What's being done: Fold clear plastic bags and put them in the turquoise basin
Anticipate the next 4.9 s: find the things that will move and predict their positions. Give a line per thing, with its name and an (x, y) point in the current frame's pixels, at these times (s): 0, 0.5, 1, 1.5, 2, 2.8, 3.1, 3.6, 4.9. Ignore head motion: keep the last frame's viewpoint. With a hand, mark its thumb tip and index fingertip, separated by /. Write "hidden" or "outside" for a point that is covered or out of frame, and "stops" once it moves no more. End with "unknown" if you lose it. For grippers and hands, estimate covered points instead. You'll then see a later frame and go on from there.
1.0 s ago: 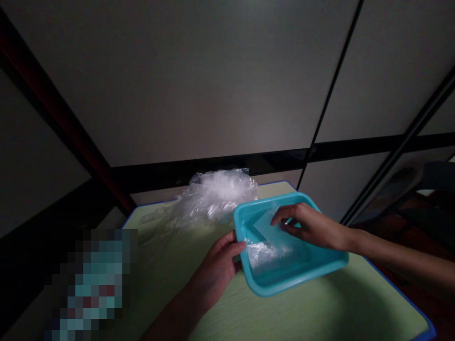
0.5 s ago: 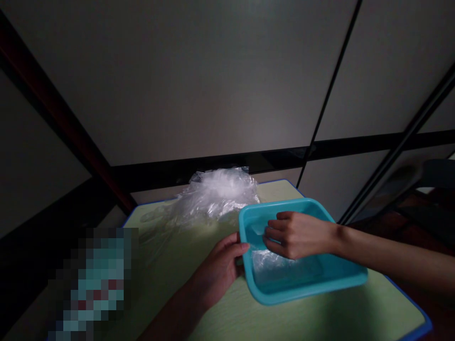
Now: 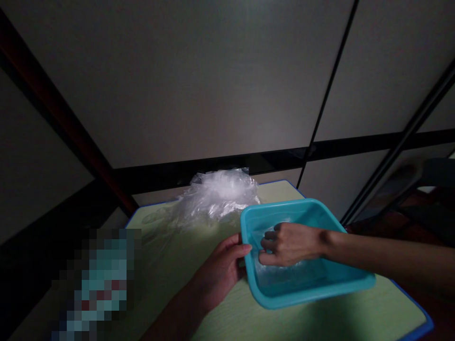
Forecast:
turquoise plastic basin: (304, 255) (301, 256) (298, 255) (292, 248) (292, 219) (289, 211) (289, 211) (291, 220) (286, 217)
small folded clear plastic bag: (272, 252) (271, 257) (270, 256) (269, 248) (278, 219) stops
left hand: (255, 248)/(260, 241) (253, 249)/(260, 242) (249, 248)/(259, 240) (247, 244)/(253, 237) (259, 220)/(256, 219) (267, 209)/(261, 212) unknown
right hand: (268, 254)/(265, 256) (274, 268)/(262, 254) (276, 258)/(267, 256) (296, 253)/(277, 260) (315, 204)/(305, 199) (312, 198)/(306, 192) (310, 200)/(306, 194) (275, 211)/(270, 204) (230, 202)/(230, 201)

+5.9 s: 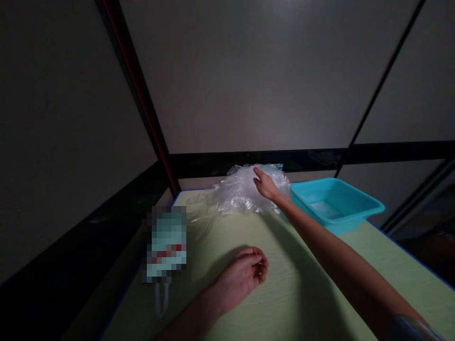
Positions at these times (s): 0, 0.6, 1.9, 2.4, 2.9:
thin clear plastic bag: (249, 180) (250, 157) (245, 273) (254, 262) (265, 257)
left hand: (265, 261)/(261, 257) (261, 256)/(264, 255) (237, 230)/(260, 230) (238, 232)/(256, 236) (235, 228)/(256, 251)
right hand: (256, 180)/(253, 169) (268, 151)/(268, 121) (269, 255)/(271, 243) (279, 246)/(279, 234) (293, 233)/(283, 223)

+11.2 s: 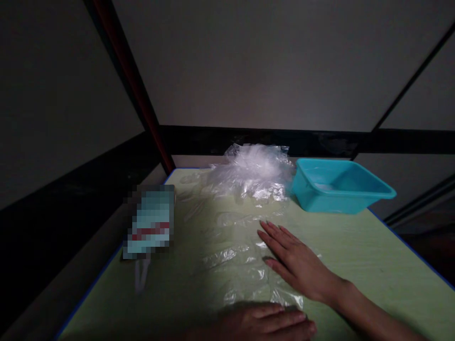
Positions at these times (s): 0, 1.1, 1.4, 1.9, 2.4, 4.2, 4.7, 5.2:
thin clear plastic bag: (252, 262) (251, 260) (252, 258) (252, 257) (252, 256) (257, 260) (255, 259) (266, 271)
right hand: (267, 264)/(257, 234) (268, 262)/(259, 229) (269, 260)/(260, 228) (275, 247)/(269, 224) (279, 239)/(273, 219) (266, 258)/(260, 223) (267, 259)/(261, 222) (278, 272)/(266, 226)

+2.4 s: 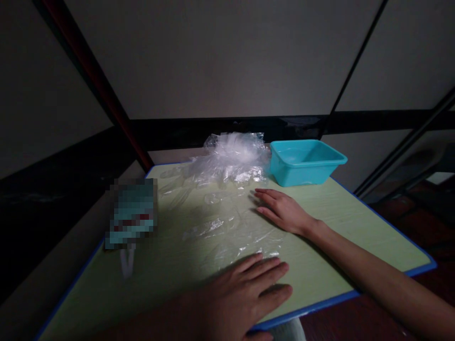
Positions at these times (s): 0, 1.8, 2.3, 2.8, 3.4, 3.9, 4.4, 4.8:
thin clear plastic bag: (235, 227) (241, 232) (238, 232) (248, 238) (250, 242) (250, 240) stops
right hand: (258, 211)/(252, 196) (248, 228)/(241, 201) (249, 229)/(242, 201) (259, 237)/(246, 202) (236, 231)/(227, 205) (239, 231)/(234, 203) (254, 210)/(253, 188) (244, 220)/(239, 196)

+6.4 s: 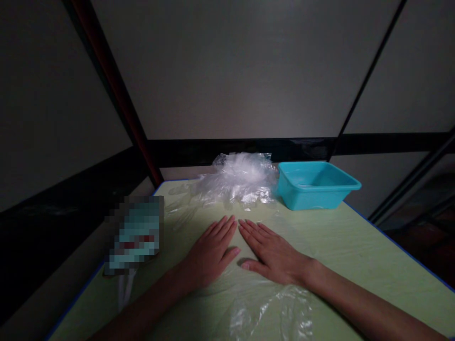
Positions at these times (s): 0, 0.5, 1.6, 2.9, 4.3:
left hand: (237, 250)/(239, 224) (237, 251)/(239, 225) (224, 234)/(230, 220) (235, 262)/(231, 224) (242, 266)/(240, 230)

